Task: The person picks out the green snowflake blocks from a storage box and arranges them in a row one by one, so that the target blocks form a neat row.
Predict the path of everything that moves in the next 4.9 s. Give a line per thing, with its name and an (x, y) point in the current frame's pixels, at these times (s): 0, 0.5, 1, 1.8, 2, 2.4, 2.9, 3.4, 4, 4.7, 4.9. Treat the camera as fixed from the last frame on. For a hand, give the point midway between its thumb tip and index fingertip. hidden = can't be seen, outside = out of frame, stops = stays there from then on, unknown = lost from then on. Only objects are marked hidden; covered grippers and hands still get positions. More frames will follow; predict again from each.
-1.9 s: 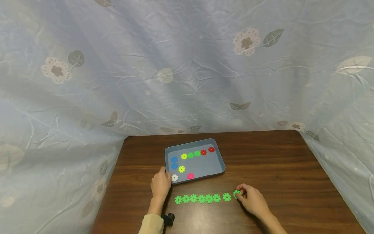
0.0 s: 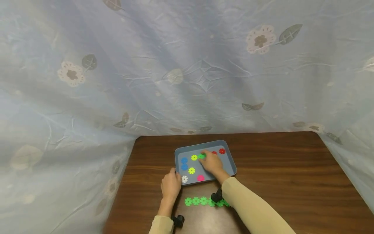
green snowflake block: (201, 157) (202, 159) (207, 159) (243, 171) (252, 182) (260, 197) (259, 198) (259, 200) hidden hidden hidden
right hand: (199, 156) (201, 159) (207, 157) (243, 170) (252, 179) (259, 194) (259, 196) (254, 191) (224, 164) (208, 153) (206, 153)

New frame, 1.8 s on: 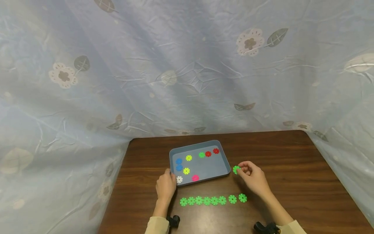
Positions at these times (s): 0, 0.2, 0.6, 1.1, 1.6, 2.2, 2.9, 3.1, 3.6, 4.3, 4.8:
green snowflake block: (236, 170) (245, 179) (253, 194) (252, 195) (252, 197) hidden hidden hidden hidden hidden (252, 196)
green snowflake block: (202, 155) (202, 155) (202, 155) (202, 155) (202, 155) (202, 155) (201, 155) (202, 155) (202, 155) (205, 156) (222, 160)
right hand: (236, 168) (245, 177) (252, 191) (252, 193) (247, 189) (218, 163) (202, 153) (201, 153) (201, 156) (204, 154) (221, 158)

